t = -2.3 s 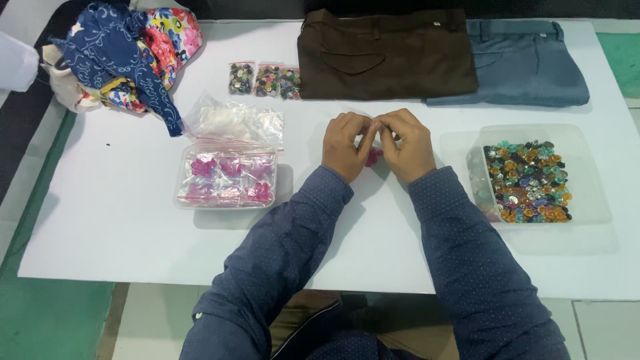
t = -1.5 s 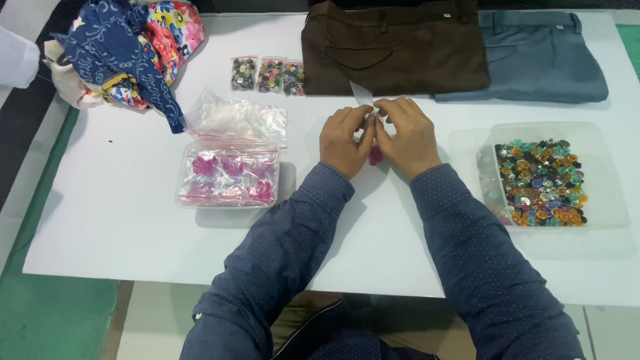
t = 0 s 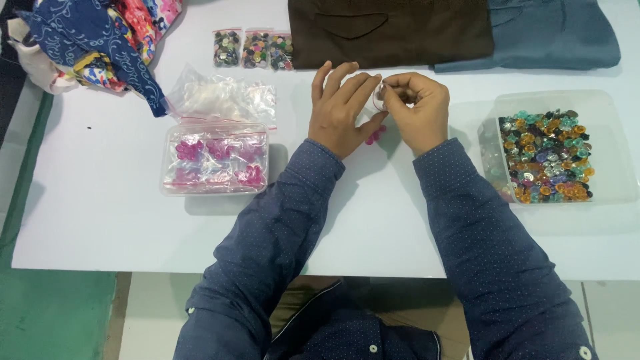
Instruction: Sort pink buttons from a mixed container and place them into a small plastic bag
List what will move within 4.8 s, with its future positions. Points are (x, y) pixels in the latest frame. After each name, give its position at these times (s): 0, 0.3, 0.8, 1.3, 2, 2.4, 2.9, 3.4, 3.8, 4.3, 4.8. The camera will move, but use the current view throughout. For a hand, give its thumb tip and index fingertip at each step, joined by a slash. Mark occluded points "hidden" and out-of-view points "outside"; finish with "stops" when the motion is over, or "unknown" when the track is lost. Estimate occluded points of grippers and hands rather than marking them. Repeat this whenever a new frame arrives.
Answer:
small clear zip bag: (376, 99) (375, 98) (363, 90) (356, 85) (364, 93) (354, 84) (353, 92) (354, 93) (362, 96) (358, 96) (369, 104)
pink button: hidden hidden hidden hidden (398, 78) (344, 94) (345, 102) (347, 104) (353, 107) (349, 106) hidden
pink button: hidden hidden hidden hidden hidden hidden hidden hidden hidden (378, 133) (393, 84)
left hand: (385, 104)/(378, 81) (386, 110)/(379, 75) (377, 95)/(364, 65) (370, 90)/(356, 64) (378, 101)/(363, 66) (365, 87)/(353, 58) (366, 94)/(352, 64) (366, 96)/(352, 65) (374, 100)/(363, 68) (369, 99)/(357, 68) (382, 107)/(373, 80)
right hand: (384, 88)/(380, 86) (385, 88)/(382, 88) (391, 96)/(387, 85) (383, 130)/(369, 119) (401, 82)/(396, 74) (408, 76)/(403, 67) (361, 129)/(369, 127) (371, 126)/(368, 127) (387, 127)/(370, 119) (391, 135)/(384, 134) (393, 89)/(394, 83)

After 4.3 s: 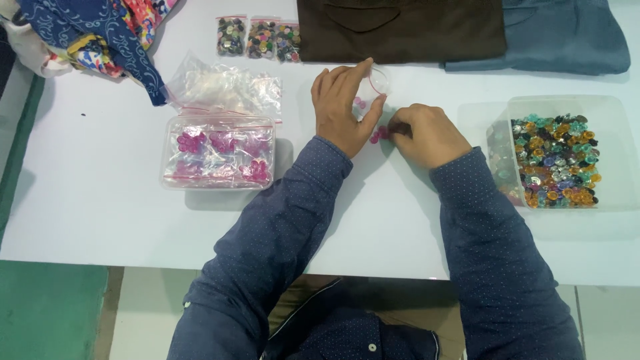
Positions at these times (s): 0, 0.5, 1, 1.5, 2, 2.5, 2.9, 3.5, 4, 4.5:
small clear zip bag: (369, 92) (380, 101) (387, 105) (363, 84) (363, 86) (372, 92) (383, 98) (367, 90) (373, 94) (385, 101)
pink button: (386, 131) (408, 81) hidden hidden hidden hidden hidden hidden hidden hidden
pink button: hidden hidden hidden (384, 129) (382, 131) (416, 86) hidden hidden hidden hidden
pink button: hidden hidden hidden (375, 138) (375, 138) (375, 138) (384, 125) (399, 103) (414, 83) hidden
left hand: (380, 96)/(370, 64) (393, 105)/(385, 76) (400, 118)/(397, 78) (380, 84)/(358, 58) (379, 90)/(365, 59) (391, 100)/(376, 62) (400, 109)/(387, 69) (387, 94)/(366, 59) (394, 101)/(376, 63) (400, 109)/(390, 67)
right hand: (399, 134)/(391, 132) (408, 87)/(409, 81) (405, 94)/(404, 89) (411, 86)/(407, 89) (392, 136)/(381, 128) (410, 96)/(412, 80) (412, 84)/(408, 70) (386, 140)/(375, 131) (415, 85)/(414, 79) (392, 104)/(397, 102)

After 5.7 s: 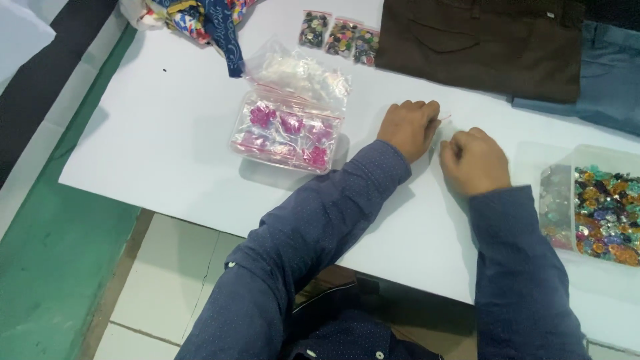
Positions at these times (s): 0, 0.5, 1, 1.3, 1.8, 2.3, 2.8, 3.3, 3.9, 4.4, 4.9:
small clear zip bag: (441, 128) (458, 142) (431, 141) (312, 130) (287, 135) (287, 144) (298, 149) stops
left hand: (431, 122)/(434, 120) (455, 129)/(448, 131) (411, 157)/(408, 125) (293, 146)/(276, 138) (274, 144)/(267, 146) (297, 183)/(278, 157) (420, 195)/(418, 166) (459, 188)/(462, 170) (612, 213)/outside (611, 218)/(620, 214) (596, 201)/(595, 206)
right hand: (447, 149)/(455, 154) (460, 145)/(457, 128) (438, 136)/(441, 132) (322, 127)/(330, 98) (290, 126)/(295, 103) (297, 146)/(288, 130) (460, 130)/(469, 113) (501, 196)/(501, 190) outside/(636, 214) outside outside

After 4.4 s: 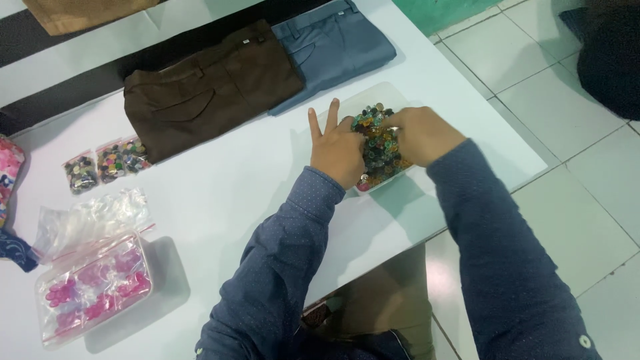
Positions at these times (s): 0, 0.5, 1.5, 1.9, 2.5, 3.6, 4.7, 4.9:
left hand: (356, 154)/(362, 146) (343, 149)/(350, 150) (339, 144)/(347, 135) (344, 140)/(354, 131) (342, 137)/(352, 130) (364, 137)/(363, 122) (351, 137)/(356, 128) (347, 137)/(353, 128)
right hand: (402, 127)/(384, 125) (396, 141)/(386, 137) (378, 131)/(375, 122) (375, 128)/(367, 115) (378, 144)/(372, 139) (373, 125)/(369, 109) (370, 138)/(360, 136) (369, 132)/(358, 122)

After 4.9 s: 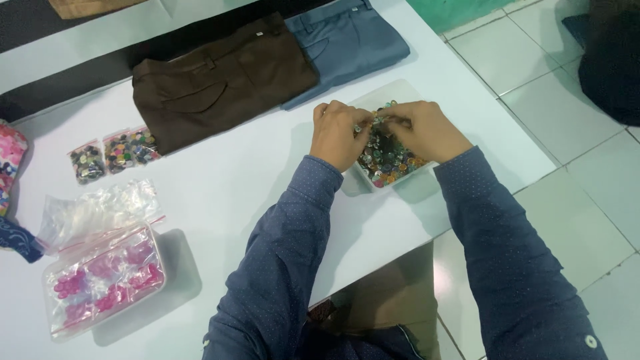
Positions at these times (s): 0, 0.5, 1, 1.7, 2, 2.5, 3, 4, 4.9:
left hand: (365, 130)/(372, 121) (376, 133)/(384, 116) (371, 135)/(379, 130) (375, 131)/(381, 118) (376, 128)/(382, 121) (364, 120)/(367, 113) (369, 124)/(372, 117) (233, 181)/(231, 176) (224, 180)/(225, 170)
right hand: (390, 125)/(379, 115) (386, 128)/(375, 118) (393, 126)/(379, 119) (389, 122)/(384, 118) (387, 127)/(375, 123) (392, 133)/(383, 122) (380, 124)/(375, 111) (243, 173)/(237, 170) (240, 175)/(234, 164)

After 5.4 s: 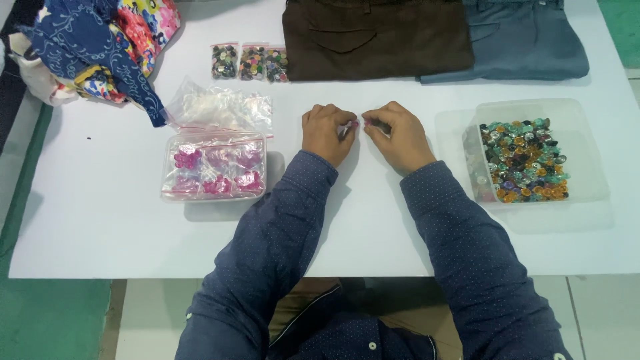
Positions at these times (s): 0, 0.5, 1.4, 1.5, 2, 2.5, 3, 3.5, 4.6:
clear tub of mixed buttons: (527, 155) (527, 155) (517, 167) (514, 168) (521, 165) (517, 166) stops
left hand: (350, 130)/(354, 121) (352, 137)/(363, 114) (514, 167)/(514, 165) (516, 149)/(518, 155) (507, 136)/(521, 146) (497, 142)/(513, 148) (508, 149)/(514, 153) (500, 143)/(510, 146) (497, 152)/(509, 148)
right hand: (368, 126)/(364, 118) (379, 157)/(382, 128) (572, 190)/(575, 221) (571, 188)/(572, 220) (534, 176)/(534, 205) (513, 181)/(517, 203) (565, 176)/(553, 170) (553, 174)/(541, 163) (531, 172)/(524, 167)

